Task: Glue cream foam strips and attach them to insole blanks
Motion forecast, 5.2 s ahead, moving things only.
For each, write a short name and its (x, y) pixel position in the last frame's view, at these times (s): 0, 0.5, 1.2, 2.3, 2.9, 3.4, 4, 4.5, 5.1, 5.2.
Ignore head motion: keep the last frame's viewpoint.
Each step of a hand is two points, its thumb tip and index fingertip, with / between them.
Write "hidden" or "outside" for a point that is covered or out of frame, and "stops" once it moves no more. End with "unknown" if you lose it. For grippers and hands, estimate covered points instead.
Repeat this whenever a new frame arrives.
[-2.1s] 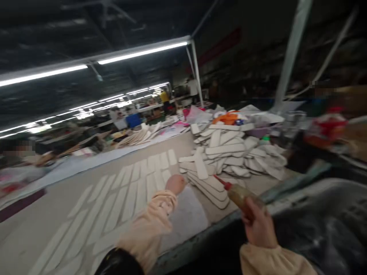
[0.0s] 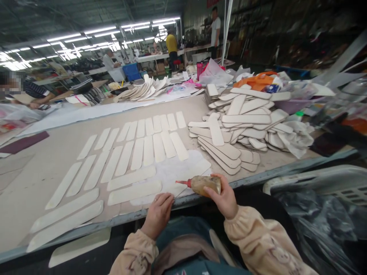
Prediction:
glue squeeze bottle with red nozzle: (204, 185) (197, 186) (223, 170) (197, 188) (208, 187) (232, 172) (229, 167) (224, 177) (196, 185) (199, 183)
right hand: (207, 188)/(213, 177) (199, 189)/(205, 178) (223, 172)/(232, 165) (199, 190)/(204, 179) (210, 187)/(215, 178) (232, 172)/(240, 167) (229, 167)/(238, 162) (224, 178)/(232, 171) (197, 187)/(202, 177) (200, 184)/(206, 174)

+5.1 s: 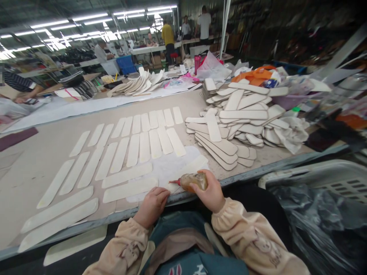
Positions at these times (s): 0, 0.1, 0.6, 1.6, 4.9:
glue squeeze bottle with red nozzle: (192, 181) (196, 179) (190, 182) (205, 181) hidden
cream foam strip: (185, 173) (185, 173) (186, 172) (186, 173) (83, 263)
left hand: (167, 196)/(171, 195) (167, 195)/(171, 195) (168, 196)/(170, 197) (169, 195)/(170, 196) outside
right hand: (193, 183)/(199, 172) (196, 180)/(203, 170) (192, 184)/(198, 173) (204, 183)/(209, 173) unknown

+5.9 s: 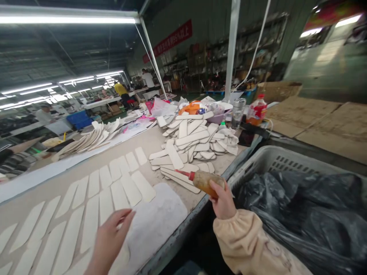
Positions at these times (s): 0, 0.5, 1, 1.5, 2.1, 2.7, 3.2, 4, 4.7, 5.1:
glue squeeze bottle with red nozzle: (208, 183) (217, 176) (214, 178) (212, 180) (171, 227) (168, 223) (182, 194) (165, 231) (182, 205) (185, 192)
cream foam strip: (179, 175) (187, 177) (186, 176) (174, 159) (160, 218) (160, 216) (159, 221) (159, 215) (158, 218) (158, 220)
right hand: (211, 181)/(214, 177) (222, 175)/(223, 175) (218, 177)/(220, 178) (217, 178)/(218, 179) (173, 228)/(176, 211) (169, 224)/(172, 211) (182, 195)/(186, 186) (166, 233)/(168, 216) (182, 206)/(185, 195) (185, 194)/(189, 184)

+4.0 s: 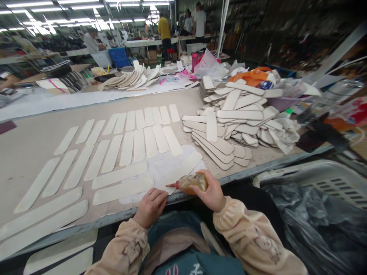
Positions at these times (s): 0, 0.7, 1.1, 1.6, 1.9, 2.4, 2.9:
glue squeeze bottle with red nozzle: (192, 183) (214, 171) (219, 162) (203, 173) (217, 162) (217, 159) (213, 171)
right hand: (192, 185)/(197, 174) (214, 172)/(219, 165) (219, 164)/(227, 157) (203, 174)/(209, 166) (217, 163)/(224, 156) (217, 159)/(225, 154) (214, 172)/(221, 164)

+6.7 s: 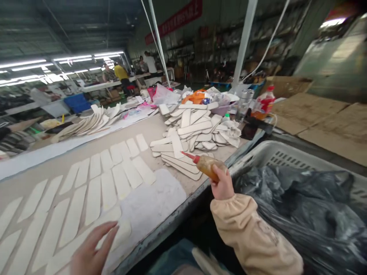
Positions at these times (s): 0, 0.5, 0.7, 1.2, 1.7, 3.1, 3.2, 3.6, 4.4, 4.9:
glue squeeze bottle with red nozzle: (210, 166) (219, 163) (217, 161) (205, 171) (174, 201) (182, 181) (175, 193) (167, 203) (170, 209) (182, 183)
cream foam strip: (177, 145) (178, 144) (178, 142) (166, 182) (161, 197) (157, 198) stops
right hand: (213, 167)/(216, 166) (225, 161)/(224, 162) (223, 161)/(223, 162) (208, 169)/(210, 168) (176, 203)/(179, 189) (181, 183)/(186, 173) (176, 193)/(180, 182) (168, 204)/(170, 192) (170, 211)/(172, 197) (182, 184)/(186, 175)

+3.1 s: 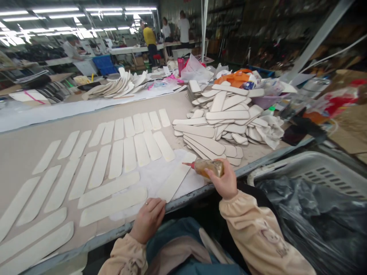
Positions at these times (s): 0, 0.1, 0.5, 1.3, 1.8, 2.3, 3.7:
glue squeeze bottle with red nozzle: (208, 168) (199, 178) (189, 185) (192, 192) (208, 170) (207, 166) (214, 161)
right hand: (207, 170)/(214, 162) (200, 178)/(206, 168) (190, 186)/(194, 175) (192, 194)/(196, 181) (208, 171)/(214, 163) (207, 169)/(213, 160) (212, 163)/(220, 156)

